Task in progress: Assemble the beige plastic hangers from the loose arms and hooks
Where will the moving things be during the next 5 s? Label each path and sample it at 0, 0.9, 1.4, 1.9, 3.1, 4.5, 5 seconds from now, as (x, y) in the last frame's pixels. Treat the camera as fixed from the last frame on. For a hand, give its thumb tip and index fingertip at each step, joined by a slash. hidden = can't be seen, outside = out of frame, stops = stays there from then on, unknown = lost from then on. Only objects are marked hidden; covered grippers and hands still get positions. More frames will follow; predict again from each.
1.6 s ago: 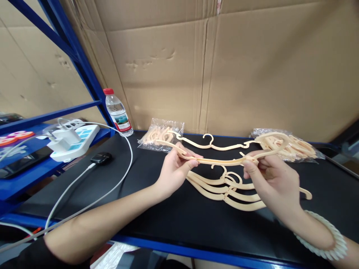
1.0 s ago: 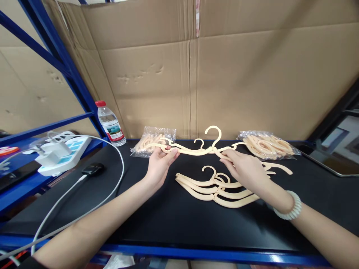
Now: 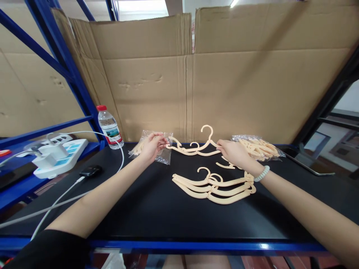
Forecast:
beige plastic hanger: (209, 142) (206, 138) (201, 147) (199, 148) stops
beige hanger extension arm: (225, 166) (225, 166) (225, 166) (225, 166) (225, 166) (226, 164) (206, 166)
left hand: (165, 136)/(162, 137) (171, 142)/(174, 142) (165, 144)/(171, 144) (169, 145)/(169, 142) (178, 166)/(181, 166) (180, 172)/(184, 172) (193, 177)/(196, 163)
right hand: (218, 146)/(219, 150) (215, 141)/(215, 143) (211, 151)/(211, 147) (208, 152)/(207, 147) (242, 157)/(239, 159) (232, 165)/(235, 164) (210, 166)/(209, 165)

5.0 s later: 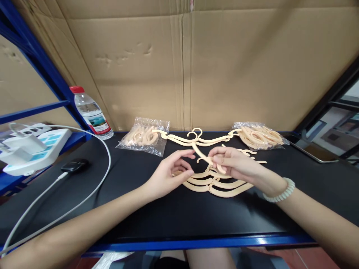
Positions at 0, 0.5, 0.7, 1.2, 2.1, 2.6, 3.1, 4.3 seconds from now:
beige plastic hanger: (208, 172) (208, 172) (207, 172) (210, 167) (222, 152) (228, 150) (228, 152) (223, 156)
beige hanger extension arm: (208, 159) (181, 157) (173, 151) (167, 147) (161, 145) (164, 145) (166, 147) (167, 149)
left hand: (192, 172)/(196, 155) (186, 159)/(186, 161) (178, 151)/(177, 154) (178, 151)/(175, 148) (175, 153)/(171, 154) (177, 155)/(171, 155) (176, 157)/(170, 158) (178, 161)/(171, 160)
right hand: (213, 158)/(210, 157) (209, 160)/(209, 162) (210, 167)/(206, 163) (212, 165)/(207, 167) (226, 152)/(216, 152) (230, 150)/(220, 149) (230, 152)/(221, 151) (227, 155)/(216, 154)

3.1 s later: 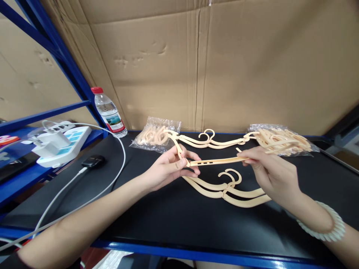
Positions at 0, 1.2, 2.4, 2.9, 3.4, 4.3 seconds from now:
beige plastic hanger: (248, 158) (240, 162) (241, 164) (244, 164) (246, 164) (242, 167)
right hand: (250, 158)/(239, 157) (246, 161)/(233, 160) (249, 164)/(234, 163) (251, 165)/(236, 163) (255, 164)/(238, 162) (251, 167)/(236, 166)

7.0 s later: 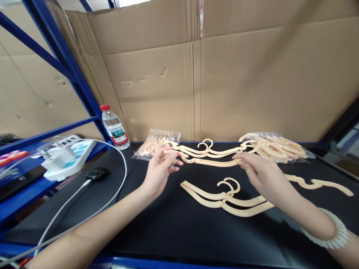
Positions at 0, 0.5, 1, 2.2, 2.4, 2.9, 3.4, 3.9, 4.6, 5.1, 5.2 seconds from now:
beige plastic hanger: (239, 161) (231, 146) (218, 150) (224, 160) (221, 148) (213, 147) stops
beige hanger extension arm: (175, 153) (170, 143) hidden (187, 155) (181, 144) hidden hidden hidden hidden hidden hidden
beige hanger extension arm: hidden (258, 168) (258, 168) (258, 168) (258, 168) (258, 168) (258, 168) (252, 167) (227, 187) (208, 200) (207, 194)
left hand: (180, 153)/(176, 152) (179, 139)/(175, 139) unknown
right hand: (241, 162)/(233, 159) (233, 145)/(226, 145) (219, 148)/(217, 148) (257, 157)/(257, 160) (255, 144)/(253, 147) (247, 142)/(237, 141) (260, 158)/(255, 156) (254, 165)/(257, 165) (224, 168)/(226, 172) (210, 186)/(212, 192) (214, 186)/(214, 190)

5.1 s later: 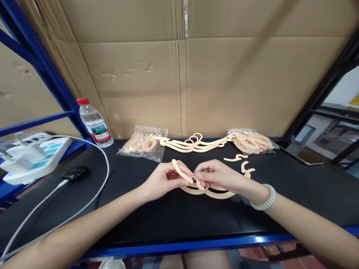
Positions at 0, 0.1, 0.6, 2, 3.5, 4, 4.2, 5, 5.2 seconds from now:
beige plastic hanger: (209, 185) (209, 185) (210, 181) (218, 153) (220, 156) (219, 159) (219, 160) (220, 158) (221, 157)
beige hanger extension arm: (186, 176) (185, 172) (170, 152) (162, 153) (169, 152) (166, 153) (165, 153) (164, 159) (164, 161)
left hand: (191, 183)/(194, 177) (190, 178)/(192, 176) (175, 153)/(173, 157) (179, 161)/(175, 159) (178, 164)/(173, 163) (181, 164)/(171, 164) (180, 164)/(170, 164) (184, 164)/(174, 167) (185, 165)/(176, 167)
right hand: (194, 175)/(196, 181) (198, 175)/(198, 179) (211, 184)/(209, 183) (217, 153)/(214, 155) (216, 157)/(213, 160) (215, 159)/(210, 162) (214, 160)/(210, 163) (217, 158)/(214, 160) (218, 157)/(215, 158)

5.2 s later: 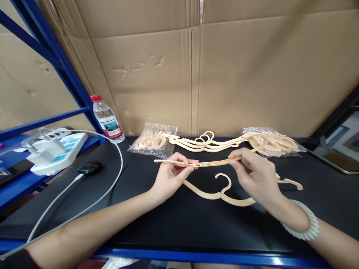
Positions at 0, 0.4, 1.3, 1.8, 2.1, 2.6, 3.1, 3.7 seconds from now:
beige plastic hanger: (237, 160) (233, 153) (233, 142) (218, 134) (214, 137) (213, 147) (222, 155) (223, 154)
beige hanger extension arm: (175, 163) (173, 156) (164, 138) (166, 134) (166, 136) (173, 147) (180, 156) (182, 155)
left hand: (197, 167)/(187, 168) (194, 162)/(184, 155) (175, 140)/(170, 140) (175, 136)/(176, 135) (175, 136)/(174, 132) (177, 146)/(181, 142) (184, 168)/(188, 165) (189, 158)/(193, 158)
right hand: (235, 159)/(231, 160) (228, 158)/(227, 146) (233, 144)/(225, 139) (220, 136)/(216, 134) (215, 141)/(215, 136) (246, 138)/(237, 134) (259, 147)/(254, 149) (251, 155)/(250, 158)

